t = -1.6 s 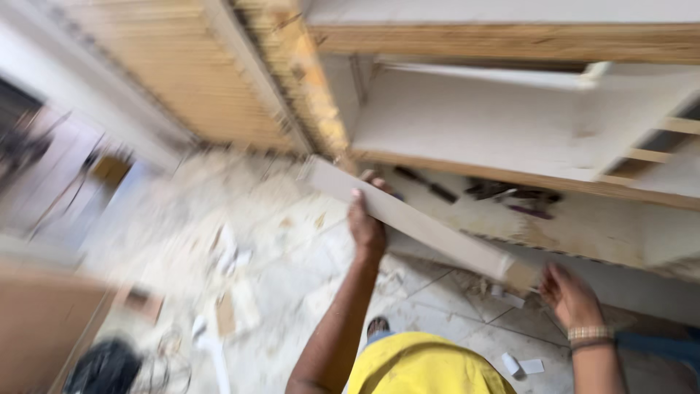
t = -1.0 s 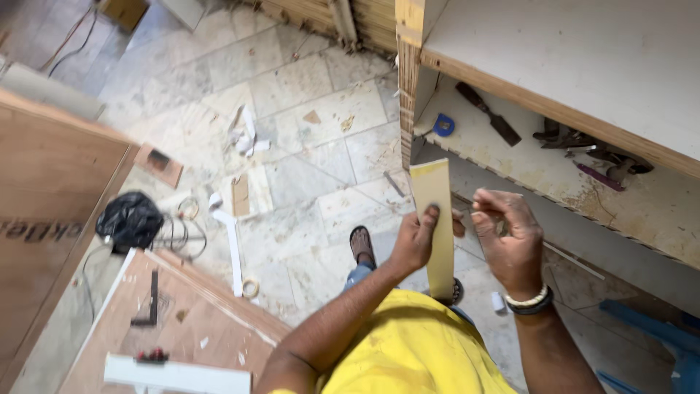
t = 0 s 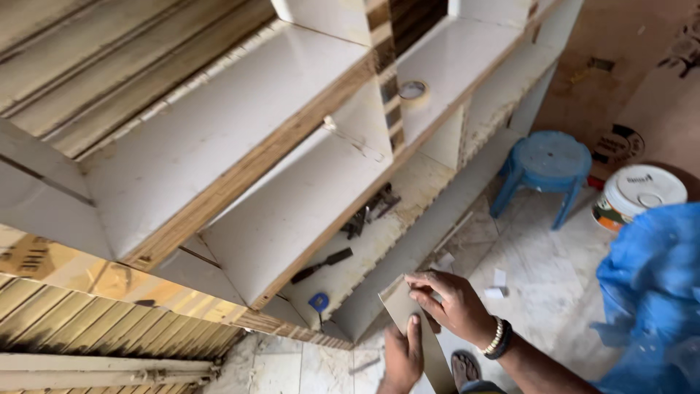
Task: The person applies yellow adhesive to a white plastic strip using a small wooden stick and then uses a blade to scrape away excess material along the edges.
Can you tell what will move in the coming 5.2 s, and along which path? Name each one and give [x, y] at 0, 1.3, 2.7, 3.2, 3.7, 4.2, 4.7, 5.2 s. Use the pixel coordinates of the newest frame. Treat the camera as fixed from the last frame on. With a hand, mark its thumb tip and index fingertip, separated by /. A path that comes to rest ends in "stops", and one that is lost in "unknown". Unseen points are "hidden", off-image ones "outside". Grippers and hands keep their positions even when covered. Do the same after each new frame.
long laminate strip: [420, 337] outside outside outside outside outside outside outside
left hand: [416, 317]/[432, 331] outside outside outside outside outside outside outside
right hand: [415, 296]/[412, 280] outside outside outside outside outside outside outside

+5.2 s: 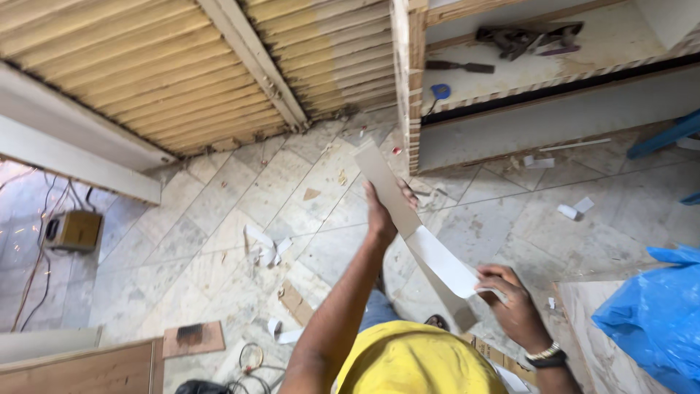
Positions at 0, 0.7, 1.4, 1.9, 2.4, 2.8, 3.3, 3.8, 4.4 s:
long laminate strip: [413, 233] [301, 205] [273, 195] [252, 293] [276, 299] [278, 268] [272, 283] [240, 279] [203, 302]
white backing film: [443, 263] [372, 218] [339, 200] [341, 234] hidden hidden hidden hidden hidden
left hand: [361, 181]/[405, 184] [263, 190]/[291, 169] [280, 206]/[291, 186] [246, 304]/[248, 279] [266, 311]/[269, 285] [272, 283]/[278, 252] [265, 296]/[264, 276] [236, 286]/[230, 277] [204, 304]/[199, 297]
right hand: [482, 295]/[479, 289] [373, 195]/[368, 189] [322, 214]/[315, 211] [340, 232]/[332, 234] [347, 220]/[331, 213] [328, 258]/[319, 247] [316, 241]/[319, 261] [313, 273]/[296, 257] [274, 286]/[268, 271]

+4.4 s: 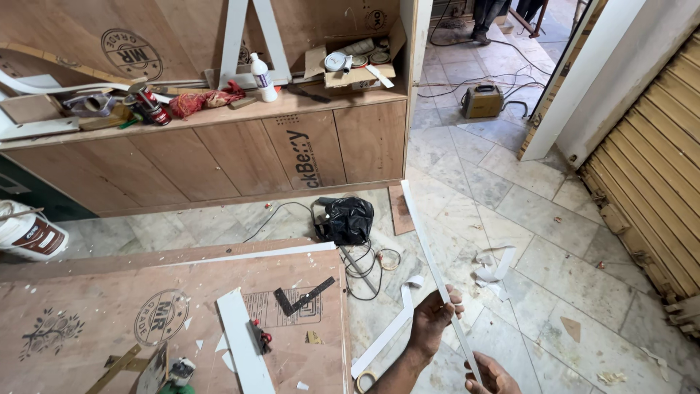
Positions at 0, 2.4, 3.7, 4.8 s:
long laminate strip: [442, 287] [519, 138] [515, 120] [532, 204]
left hand: [451, 306]/[451, 289] [541, 152]/[530, 158] [525, 109]/[518, 110] [509, 156]/[521, 164]
right hand: [459, 367]/[468, 345] [546, 160]/[529, 167] [540, 176]/[529, 168] [547, 265]/[553, 248]

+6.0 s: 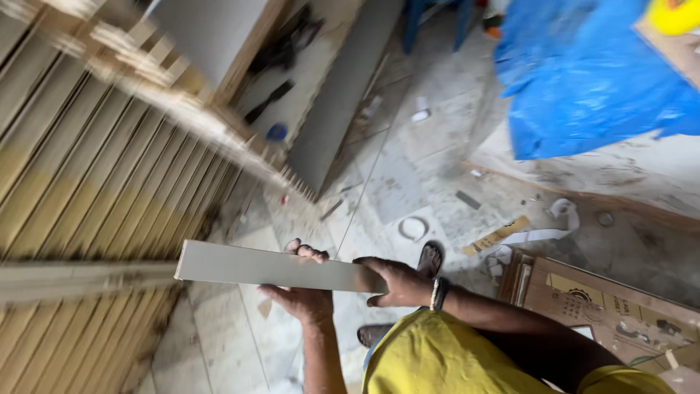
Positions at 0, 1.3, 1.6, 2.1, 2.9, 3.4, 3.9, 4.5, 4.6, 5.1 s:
long laminate strip: [282, 270] [633, 131] [647, 77] [668, 1] outside outside outside outside outside outside
left hand: [255, 288]/[298, 239] [655, 83]/[654, 144] [651, 33]/[651, 89] outside/[670, 15] outside outside outside outside outside outside
right hand: [367, 302]/[355, 259] [606, 156]/[622, 160] [675, 117]/[686, 117] outside outside outside outside outside outside outside

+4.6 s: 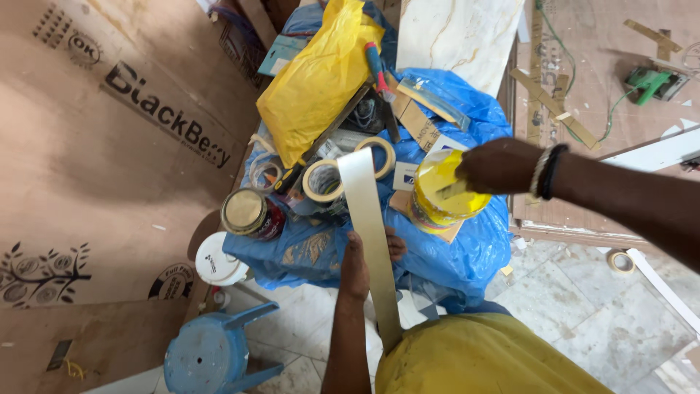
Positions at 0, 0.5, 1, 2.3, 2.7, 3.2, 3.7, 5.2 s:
long laminate strip: [374, 247] [380, 235] [386, 241] [422, 231] [491, 221] [518, 222] [500, 205] [455, 167]
flat metal spreader blade: [453, 189] [469, 197] [468, 195] [503, 144] [580, 142] [579, 160] [553, 165] [513, 136]
left hand: [348, 236]/[391, 231] [354, 224]/[398, 221] [360, 227]/[403, 225] [397, 219]/[430, 207] [475, 194]/[504, 207] [510, 193]/[535, 213] [490, 179]/[515, 200] [445, 122]/[477, 161]
right hand: [468, 188]/[461, 178] [477, 199]/[465, 191] [495, 184]/[470, 182] [529, 165]/[518, 184] [597, 161]/[573, 167] [591, 186]/[595, 163] [589, 186]/[580, 181] [514, 161]/[510, 153]

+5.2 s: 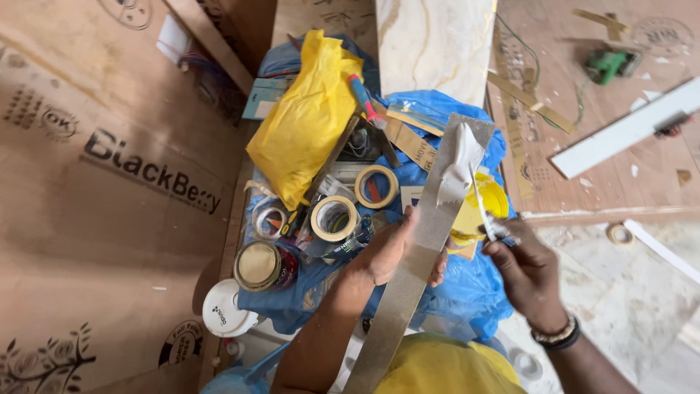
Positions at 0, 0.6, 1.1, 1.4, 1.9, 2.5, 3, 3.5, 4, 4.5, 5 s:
long laminate strip: [421, 252] [427, 253] [418, 249] [415, 255] [428, 261] [432, 262] [430, 255] [420, 263] [419, 261] [423, 259] [421, 255]
flat metal spreader blade: [483, 213] [485, 181] [501, 178] [522, 142] [517, 159] [507, 154] [519, 166] [503, 180] [502, 185] [514, 181] [522, 181]
left hand: [406, 204]/[446, 241] [420, 212]/[453, 240] [417, 202]/[448, 227] [415, 215]/[445, 244] [434, 223]/[459, 246] [438, 225]/[461, 250] [427, 220]/[452, 244] [415, 226]/[443, 250] stops
right hand: [486, 243]/[481, 232] [504, 216]/[504, 199] [528, 222]/[529, 205] [543, 179]/[545, 161] [550, 191]/[544, 172] [533, 190]/[532, 169] [535, 200]/[537, 181] [518, 212]/[521, 192] [519, 221]/[525, 203] [533, 219]/[538, 201] [542, 221]/[548, 204]

